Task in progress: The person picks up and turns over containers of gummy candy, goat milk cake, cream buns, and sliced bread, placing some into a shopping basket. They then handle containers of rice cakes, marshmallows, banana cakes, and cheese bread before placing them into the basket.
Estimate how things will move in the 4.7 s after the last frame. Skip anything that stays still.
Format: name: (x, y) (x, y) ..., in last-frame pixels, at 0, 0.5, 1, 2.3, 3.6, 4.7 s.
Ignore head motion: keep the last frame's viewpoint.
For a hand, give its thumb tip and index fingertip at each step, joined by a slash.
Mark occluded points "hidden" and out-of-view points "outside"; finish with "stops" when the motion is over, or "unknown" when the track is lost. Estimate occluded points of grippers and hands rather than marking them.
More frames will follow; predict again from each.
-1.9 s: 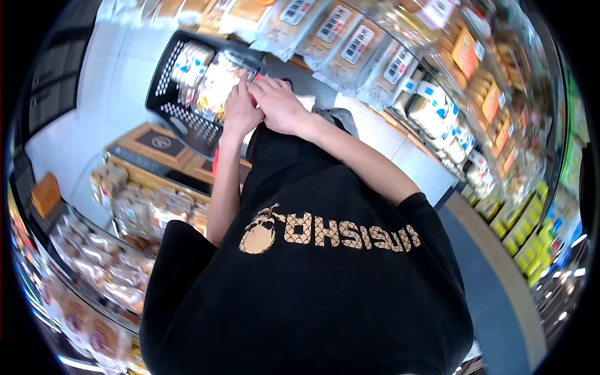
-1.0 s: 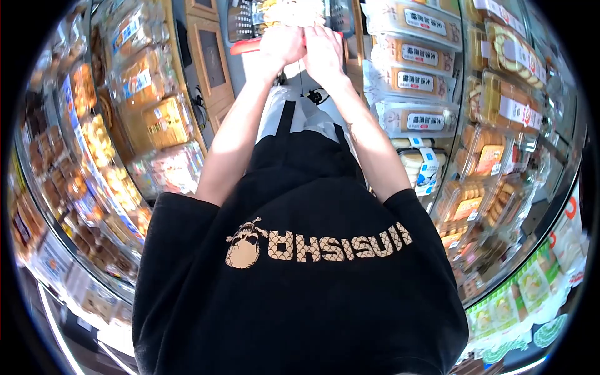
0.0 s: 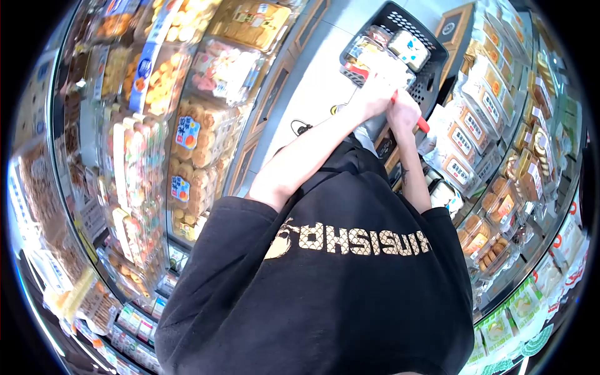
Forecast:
black shopping basket with red handle: (394, 58) (360, 76) (341, 73) (299, 96) stops
clear container of gummy candy: (133, 159) (133, 159) (133, 159) (144, 152) (180, 176) (131, 162)
left hand: (392, 96)/(398, 80) (371, 132)/(376, 121) (259, 127)/(257, 113) (134, 209)/(139, 192) (172, 160)/(179, 142) (132, 206)/(132, 201)
right hand: (391, 94)/(395, 95) (367, 128)/(378, 124) (289, 89)/(293, 75) (143, 125)/(135, 112) (132, 196)/(139, 180) (126, 132)/(130, 129)

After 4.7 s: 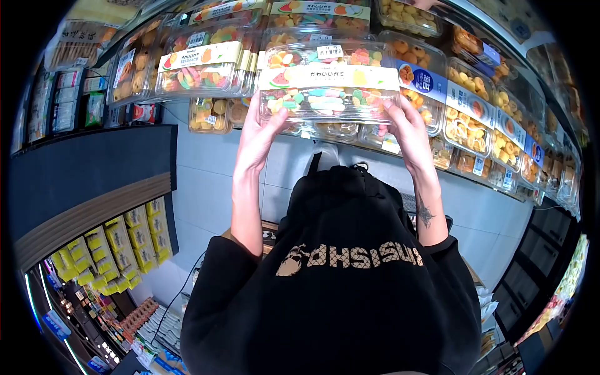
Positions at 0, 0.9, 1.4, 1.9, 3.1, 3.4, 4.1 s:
clear container of gummy candy: (328, 82) (313, 64) (308, 62) stops
clear container of gummy candy: (200, 61) (200, 61) (200, 61) (200, 61) (210, 108) (216, 120) (193, 178)
left hand: (282, 105)/(274, 85) (266, 96)/(249, 89) (299, 183)/(298, 175) (163, 111)/(174, 101) (165, 110)/(183, 103) (169, 114)/(177, 103) (195, 137)/(213, 138)
right hand: (387, 104)/(380, 95) (367, 94)/(382, 77) (318, 183)/(318, 174) (236, 106)/(251, 89) (234, 136)/(248, 116) (239, 127)/(253, 117) (124, 159)/(157, 108)

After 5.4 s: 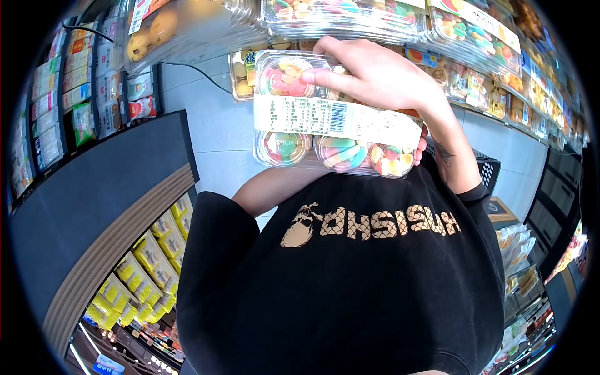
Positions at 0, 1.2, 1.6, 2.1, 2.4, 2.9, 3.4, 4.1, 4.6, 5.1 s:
clear container of gummy candy: (336, 114) (341, 114) (464, 165) (363, 10) outside outside (347, 7) stops
clear container of goat milk cakes: (340, 63) (340, 63) (340, 63) (340, 63) (340, 63) (340, 63) (340, 63) (338, 62) (339, 60) (356, 99)
left hand: (391, 111)/(421, 133) (398, 119)/(425, 133) (400, 93)/(411, 88) (281, 8)/outside (326, 37)/outside (308, 23)/(289, 5) (306, 71)/(284, 56) (316, 70)/(317, 79) (315, 73)/(315, 73) (314, 120)/(321, 116)
right hand: (314, 76)/(325, 56) (333, 79)/(337, 56) (527, 134)/(510, 102) (491, 59)/(460, 35) (452, 37)/(452, 17) (434, 35)/(437, 19) (409, 72)/(419, 62) (371, 72)/(368, 77) (373, 76)/(370, 73) (393, 124)/(393, 101)

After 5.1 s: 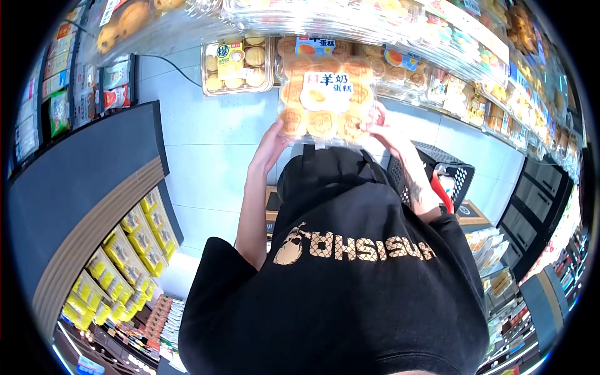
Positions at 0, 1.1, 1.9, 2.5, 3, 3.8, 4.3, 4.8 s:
clear container of goat milk cakes: (326, 98) (398, 233) (390, 231) (388, 234) (397, 257) (383, 255) (413, 206) (328, 104)
left hand: (282, 118)/(289, 114) (359, 225)/(347, 208) (355, 229)/(341, 211) (341, 220)/(339, 201) (376, 218)/(387, 204) (388, 233)/(396, 217) (387, 189)/(393, 180) (282, 90)/(284, 93)
right hand: (363, 126)/(366, 102) (418, 230)/(425, 210) (412, 229)/(420, 208) (420, 239)/(423, 218) (468, 267)/(471, 233) (439, 251)/(447, 226) (460, 200)/(449, 175) (380, 110)/(365, 110)

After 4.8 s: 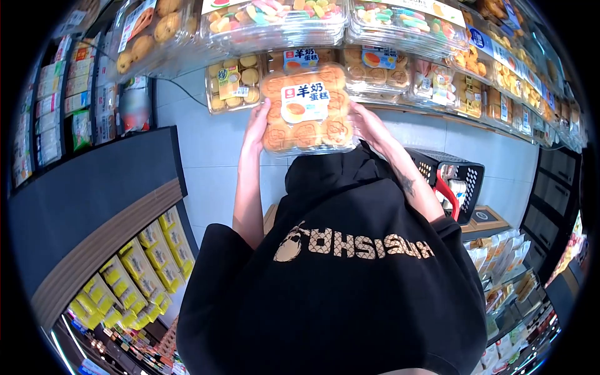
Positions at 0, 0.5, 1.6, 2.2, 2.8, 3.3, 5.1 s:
black shopping basket with red handle: (450, 185) (450, 185) (450, 185) (452, 198) (450, 199) (454, 193) (455, 209)
clear container of goat milk cakes: (307, 107) (300, 74) (322, 66) stops
left hand: (267, 100)/(273, 105) (269, 62)/(257, 65) (296, 77)/(291, 66) (451, 196)/(455, 190) (456, 232)/(453, 224) (449, 250)/(449, 244) (417, 175)/(417, 168)
right hand: (353, 104)/(343, 109) (333, 87)/(330, 88) (356, 120)/(359, 118) (459, 207)/(472, 209) (454, 230)/(452, 234) (457, 249)/(455, 250) (495, 252)/(498, 259)

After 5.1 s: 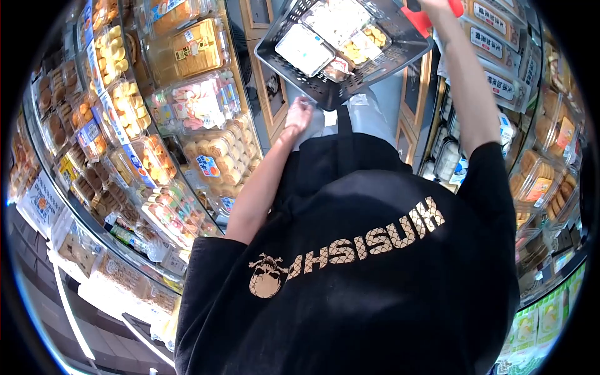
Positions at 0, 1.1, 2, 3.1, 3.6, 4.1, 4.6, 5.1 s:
black shopping basket with red handle: (339, 42) (309, 48) (529, 48) stops
black tray of white cream buns with blue label: (502, 129) (502, 129) (502, 129) (502, 129) (482, 141) (502, 181) (532, 203) (529, 194)
left hand: (304, 106)/(299, 100) (277, 72)/(271, 74) (294, 72)/(289, 72) (493, 127)/(487, 105) (487, 135)/(479, 116) (508, 156)/(528, 157) (555, 196)/(562, 188) (555, 188)/(558, 176)
right hand: outside (373, 76)/(382, 77) (369, 95)/(375, 97) (465, 165)/(461, 162) (479, 165)/(462, 157) (471, 177)/(471, 171) (509, 192)/(509, 179) (506, 187)/(503, 174)

